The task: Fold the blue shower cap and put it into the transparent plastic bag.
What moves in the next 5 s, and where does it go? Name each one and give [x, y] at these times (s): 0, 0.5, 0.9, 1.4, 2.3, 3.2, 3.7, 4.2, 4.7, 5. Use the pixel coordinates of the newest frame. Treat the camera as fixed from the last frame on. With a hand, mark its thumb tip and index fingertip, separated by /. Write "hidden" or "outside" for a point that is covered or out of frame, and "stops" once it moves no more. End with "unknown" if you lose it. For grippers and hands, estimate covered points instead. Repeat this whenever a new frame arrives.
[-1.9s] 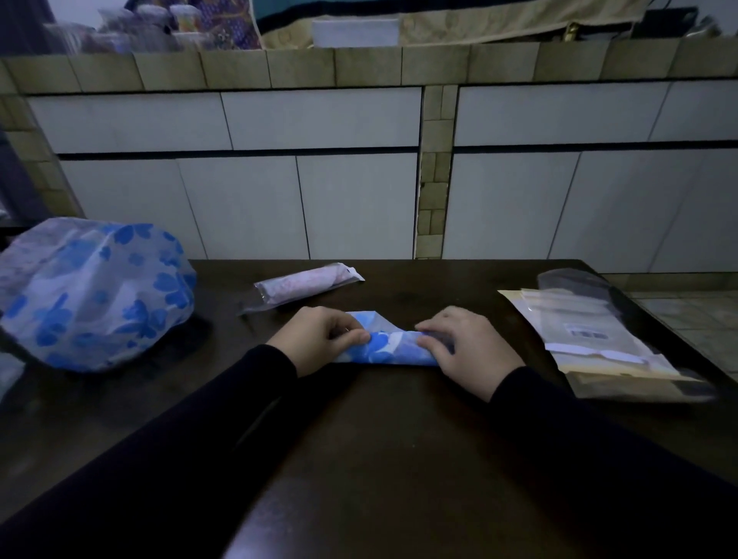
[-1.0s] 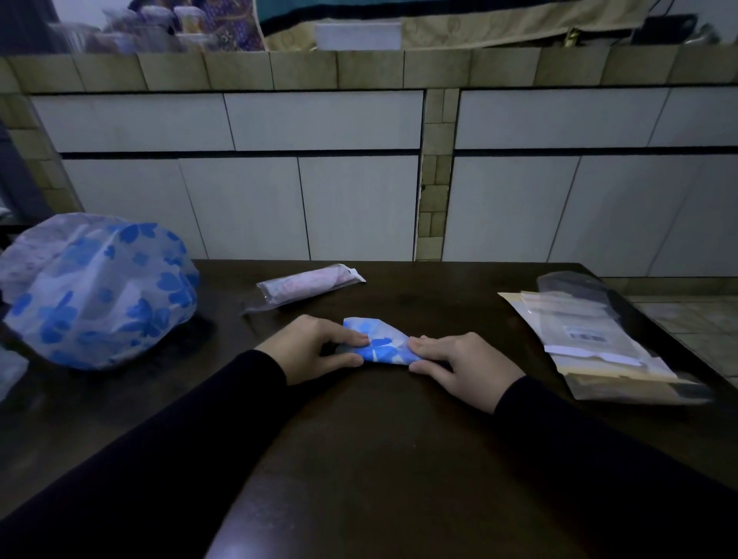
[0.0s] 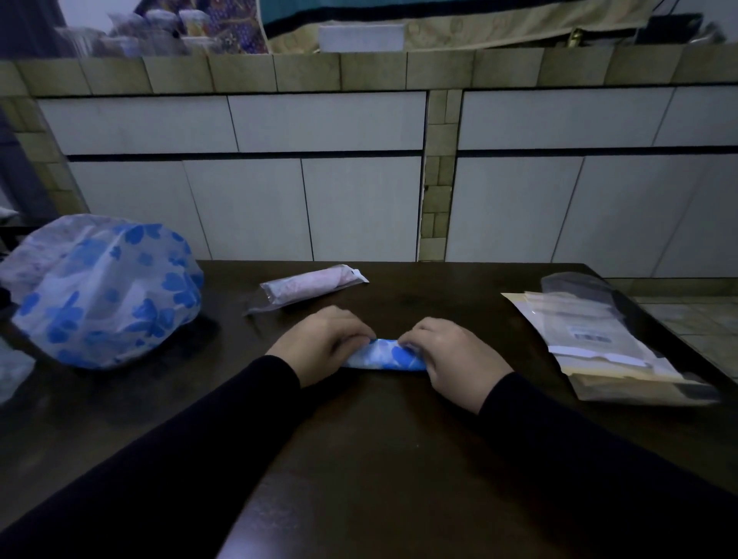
blue floral shower cap: [385, 355] [386, 353] [389, 348] [399, 336] [393, 311] [380, 310] [346, 329] [359, 335] [373, 341] [376, 346]
transparent plastic bag with white strip: [586, 317] [586, 317] [586, 317] [586, 317] [521, 292] [438, 335] [463, 323] [461, 322] [431, 330] [434, 339]
left hand: [365, 340]/[373, 338] [370, 362]/[370, 349] [371, 353]/[374, 343] [365, 352]/[377, 331] [362, 335]/[375, 320] [343, 325]/[353, 311] [308, 346]/[325, 328] [325, 342]/[334, 331] [334, 360]/[349, 338] [340, 357]/[352, 342]
right hand: [412, 352]/[391, 333] [407, 355]/[400, 338] [420, 357]/[407, 335] [453, 331]/[452, 308] [504, 311]/[503, 312] [404, 340]/[410, 328] [407, 335]/[427, 340] [410, 321]/[412, 322] [397, 352]/[389, 323] [402, 355]/[388, 333]

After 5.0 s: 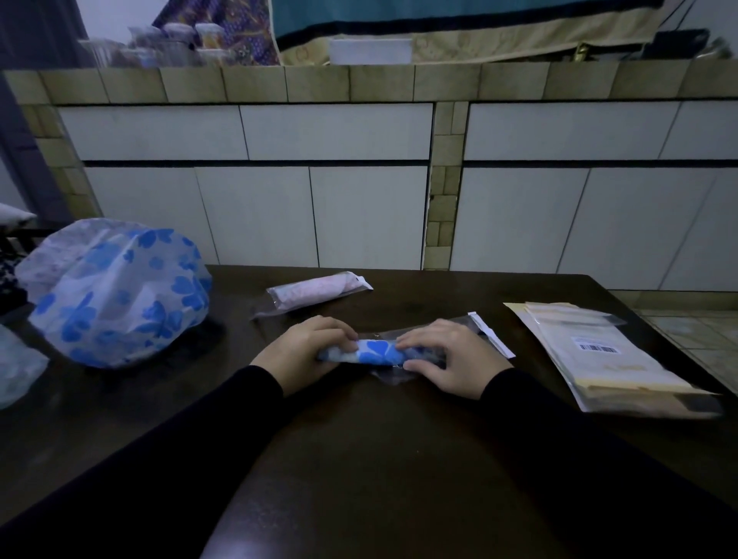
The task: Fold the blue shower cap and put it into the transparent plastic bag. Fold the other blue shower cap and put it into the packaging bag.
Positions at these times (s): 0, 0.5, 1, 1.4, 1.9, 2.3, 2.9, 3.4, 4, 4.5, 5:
blue floral shower cap: [378, 353] [383, 347] [391, 351] [406, 351] [413, 353] [408, 354] [350, 345] [325, 324] [293, 315] stops
transparent plastic bag with white strip: [436, 347] [437, 351] [433, 348] [429, 352] [428, 351] [426, 351] [369, 346] [341, 325] [292, 317] stops
blue floral shower cap: [122, 297] [122, 297] [122, 297] [122, 297] [122, 297] [122, 297] [104, 297] [124, 308] [223, 237] [320, 293] [354, 339]
left hand: [343, 362]/[355, 348] [331, 329]/[324, 337] [355, 339]/[351, 343] [366, 337]/[361, 341] [358, 295]/[368, 320] [360, 298]/[370, 325] [196, 318]/[176, 271] [190, 303]/[188, 294] [241, 244]/[237, 238] [294, 218]/[295, 221] [289, 279]/[290, 296]
right hand: [404, 362]/[390, 340] [403, 358]/[394, 335] [401, 359]/[390, 327] [407, 363]/[401, 329] [405, 362]/[401, 329] [398, 359]/[396, 328] [350, 348]/[351, 320] [336, 331]/[331, 305] [317, 282]/[318, 248] [407, 244]/[405, 248] [415, 285]/[406, 293]

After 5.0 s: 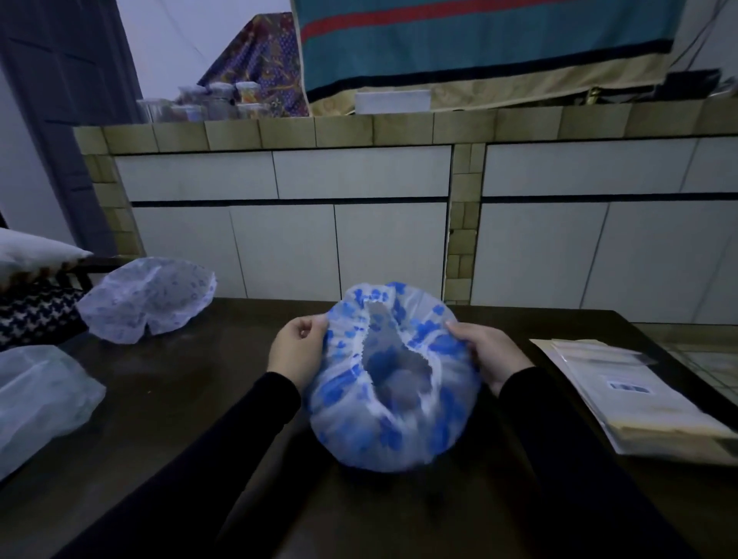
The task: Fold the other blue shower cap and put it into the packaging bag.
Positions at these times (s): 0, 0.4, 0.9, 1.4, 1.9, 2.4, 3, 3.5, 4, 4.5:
blue floral shower cap: [337, 354] [337, 354] [337, 354] [337, 354] [337, 354] [337, 354] [343, 346] [322, 346] [331, 347] [331, 347]
transparent plastic bag with white strip: [339, 357] [339, 357] [339, 357] [339, 357] [339, 357] [339, 357] [346, 346] [324, 345] [332, 346] [332, 346]
blue floral shower cap: [392, 377] [402, 384] [412, 380] [416, 399] [416, 408] [431, 427] [445, 425] [433, 414] [429, 437] [430, 438]
left hand: [324, 316]/[325, 332] [339, 348]/[334, 348] [352, 321]/[335, 302] [391, 455]/[371, 359] [432, 465]/[407, 365] [407, 379]/[390, 343] [428, 409]/[413, 349] [411, 383]/[383, 334] [421, 391]/[404, 359] [412, 383]/[390, 355]
right hand: [443, 323]/[434, 330] [463, 333]/[461, 345] [462, 318]/[463, 317] [441, 404]/[455, 366] [410, 417]/[423, 372] [426, 370]/[426, 329] [422, 401]/[440, 352] [410, 389]/[425, 343] [428, 361]/[439, 355] [428, 367]/[431, 345]

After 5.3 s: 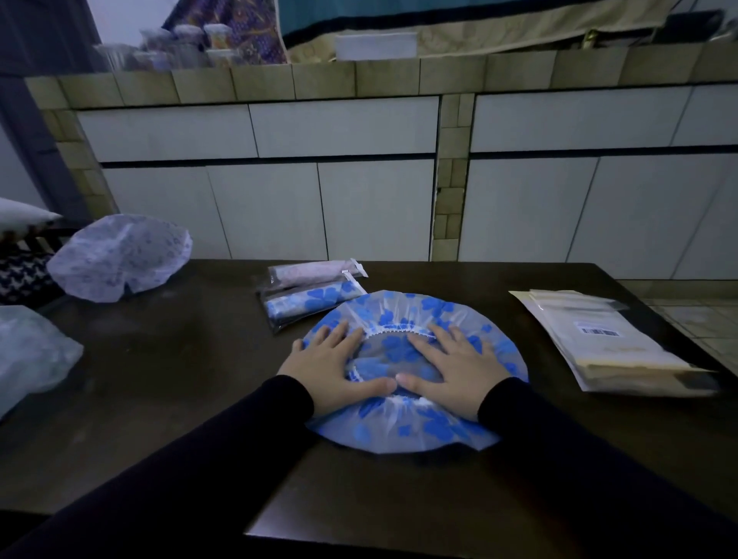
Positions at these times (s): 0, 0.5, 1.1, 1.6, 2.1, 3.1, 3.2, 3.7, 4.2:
blue floral shower cap: [404, 369] [403, 373] [404, 364] [401, 335] [384, 334] [394, 333] [392, 332] [388, 343] [387, 350]
left hand: [394, 386]/[365, 326] [386, 344]/[370, 335] [339, 435]/[357, 384] [330, 348]/[326, 358] [324, 321]/[306, 336] [362, 343]/[359, 315] [363, 339]/[363, 309] [373, 323]/[367, 326] [345, 325]/[342, 313]
right hand: [395, 377]/[409, 332] [391, 356]/[398, 335] [468, 437]/[458, 408] [455, 377]/[458, 366] [449, 318]/[461, 316] [405, 344]/[409, 314] [407, 341]/[405, 310] [395, 331]/[402, 312] [425, 314]/[423, 316]

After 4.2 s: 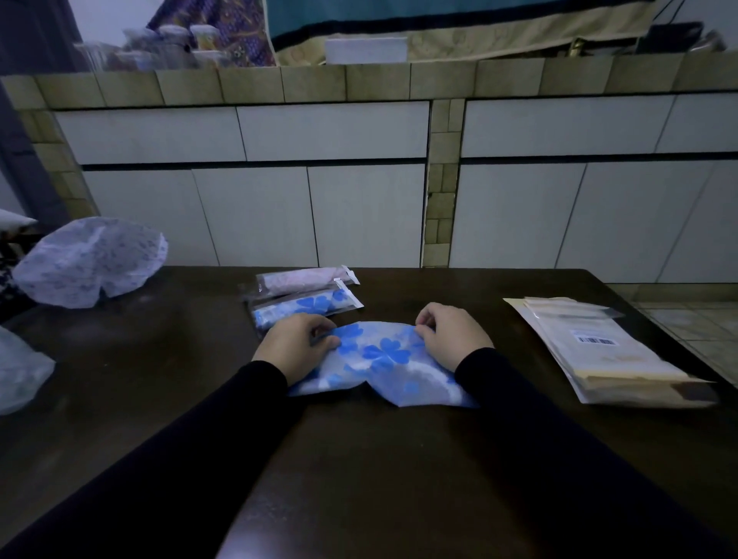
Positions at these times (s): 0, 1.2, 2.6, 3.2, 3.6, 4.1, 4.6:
blue floral shower cap: [381, 361] [375, 361] [375, 356] [415, 374] [436, 385] [441, 363] [447, 351]
left hand: [336, 336]/[334, 323] [366, 365]/[362, 331] [354, 359]/[356, 331] [403, 393]/[421, 370] [410, 376]/[414, 377] [402, 426]/[408, 387] [393, 396]/[398, 390]
right hand: [418, 323]/[417, 326] [379, 352]/[368, 334] [402, 358]/[388, 335] [445, 387]/[425, 377] [456, 446]/[453, 430] [457, 440]/[442, 407] [438, 422]/[442, 404]

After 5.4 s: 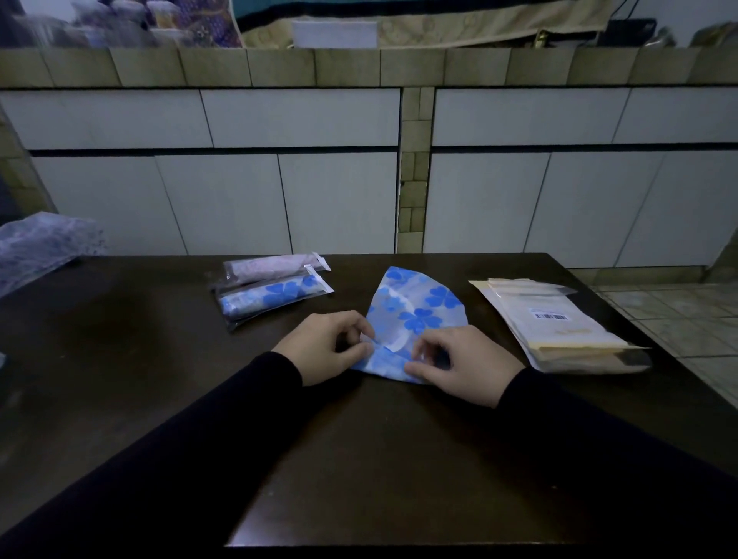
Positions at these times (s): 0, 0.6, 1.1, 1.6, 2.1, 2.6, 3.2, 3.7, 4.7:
blue floral shower cap: [413, 326] [411, 324] [410, 317] [404, 323] [399, 323] [402, 323] [400, 321] [401, 320] [393, 331]
left hand: [371, 346]/[371, 340] [373, 372]/[374, 350] [372, 342]/[368, 349] [373, 340]/[369, 337] [383, 358]/[379, 351] [375, 362]/[378, 350] [363, 327]/[363, 331] [374, 346]/[371, 331] [365, 332]/[357, 340]
right hand: [403, 366]/[409, 360] [399, 373]/[401, 368] [415, 361]/[412, 359] [416, 339]/[425, 353] [415, 352]/[406, 344] [430, 360]/[426, 356] [423, 324]/[429, 337] [413, 332]/[402, 325] [418, 339]/[436, 364]

